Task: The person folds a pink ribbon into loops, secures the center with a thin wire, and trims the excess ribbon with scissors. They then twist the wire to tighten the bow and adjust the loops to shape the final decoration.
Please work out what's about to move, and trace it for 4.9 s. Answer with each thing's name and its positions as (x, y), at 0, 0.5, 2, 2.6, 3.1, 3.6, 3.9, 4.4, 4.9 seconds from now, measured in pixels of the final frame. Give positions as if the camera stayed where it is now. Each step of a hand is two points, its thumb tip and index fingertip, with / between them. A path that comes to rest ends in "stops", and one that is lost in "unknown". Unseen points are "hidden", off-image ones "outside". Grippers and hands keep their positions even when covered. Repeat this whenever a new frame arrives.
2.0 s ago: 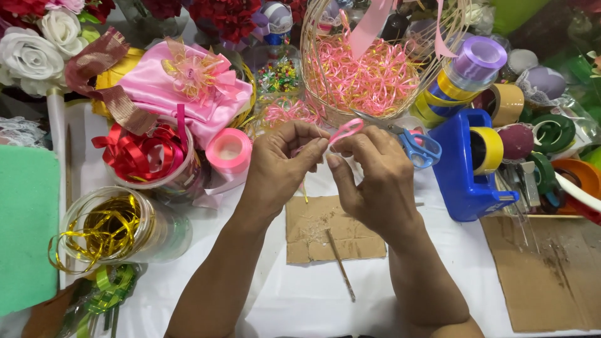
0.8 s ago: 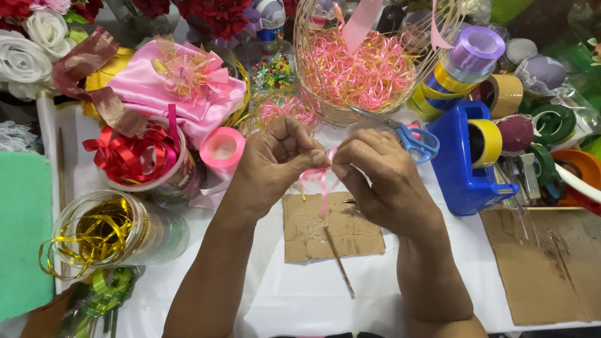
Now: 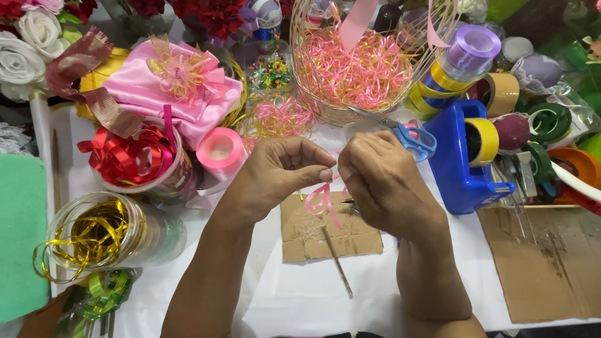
pink ribbon bow: (325, 192) (323, 196) (329, 201) (319, 184) (324, 181) (328, 187) (332, 190) (333, 184) (330, 175)
left hand: (333, 174)/(334, 159) (332, 182)/(339, 178) (336, 187)/(333, 191) (318, 177)/(315, 173) (321, 173)/(319, 172) (324, 177)/(323, 177) (329, 181)/(328, 181) (322, 170)/(329, 171) (324, 166)/(328, 162)
right hand: (347, 165)/(349, 180) (346, 168)/(340, 179) (334, 163)/(334, 168) (346, 163)/(343, 168) (348, 182)/(339, 179) (355, 157)/(344, 154) (344, 170)/(336, 170) (347, 167)/(344, 174) (341, 163)/(335, 169)

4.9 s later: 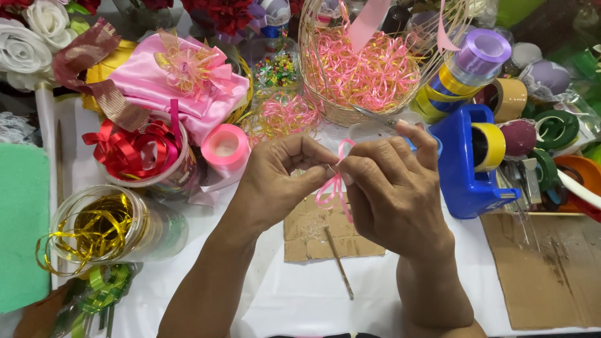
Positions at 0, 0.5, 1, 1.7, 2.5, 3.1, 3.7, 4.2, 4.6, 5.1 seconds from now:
pink ribbon bow: (338, 177) (339, 172) (337, 173) (338, 172) (343, 154) (340, 168) (335, 175) (338, 172) (345, 184) (349, 186)
left hand: (332, 167)/(336, 164) (334, 166)/(334, 161) (328, 167)/(333, 166) (341, 165)/(340, 164) (339, 158)/(330, 149) (341, 165)/(342, 157) (338, 163)/(344, 141) (344, 166)/(341, 162) (341, 168)/(340, 170) (341, 167)/(345, 172)
right hand: (350, 165)/(343, 170) (356, 180)/(340, 165) (363, 174)/(344, 172) (359, 158)/(358, 163) (371, 158)/(378, 141) (362, 156)/(358, 162) (361, 157)/(353, 165) (365, 172)/(355, 175) (370, 173)/(370, 181) (370, 163)/(361, 174)

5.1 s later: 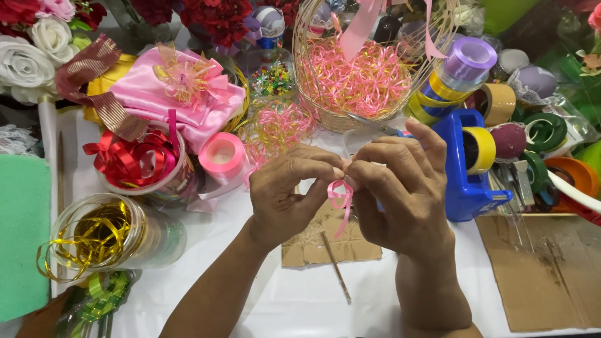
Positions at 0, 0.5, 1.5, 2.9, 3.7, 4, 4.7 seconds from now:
pink ribbon bow: (341, 190) (332, 189) (336, 188) (321, 189) (332, 212) (344, 209) (330, 197)
thin wire: hidden hidden hidden (332, 183) (339, 196) (339, 194) (331, 187)
left hand: (332, 172)/(336, 176) (335, 181)/(337, 175) (335, 193)/(330, 190) (325, 180)/(318, 175) (338, 204)/(335, 187) (337, 201)/(336, 187) (330, 189)/(326, 174)
right hand: (360, 167)/(351, 178) (356, 169)/(352, 179) (346, 184)/(348, 193) (341, 185)/(342, 189) (341, 187)/(343, 194) (352, 179)/(350, 184) (350, 197)/(341, 198)

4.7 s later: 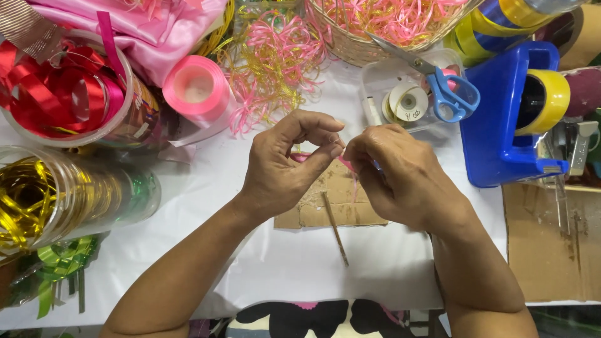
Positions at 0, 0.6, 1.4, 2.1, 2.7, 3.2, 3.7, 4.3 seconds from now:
pink ribbon bow: (338, 160) (338, 150) (336, 159) (350, 162) (345, 149) (338, 142) (350, 164) (341, 157)
left hand: (339, 148)/(336, 128) (327, 155)/(341, 111) (330, 159)/(342, 110) (332, 157)/(347, 116) (341, 149)/(342, 139) (332, 140)/(335, 133) (347, 160)/(351, 154) (343, 151)/(345, 144)
right hand: (364, 161)/(353, 162) (362, 141)/(352, 146) (342, 147)/(350, 152) (356, 138)/(361, 142) (351, 136)/(352, 139) (357, 133)/(359, 140) (360, 130)/(359, 138) (348, 153)/(354, 154)

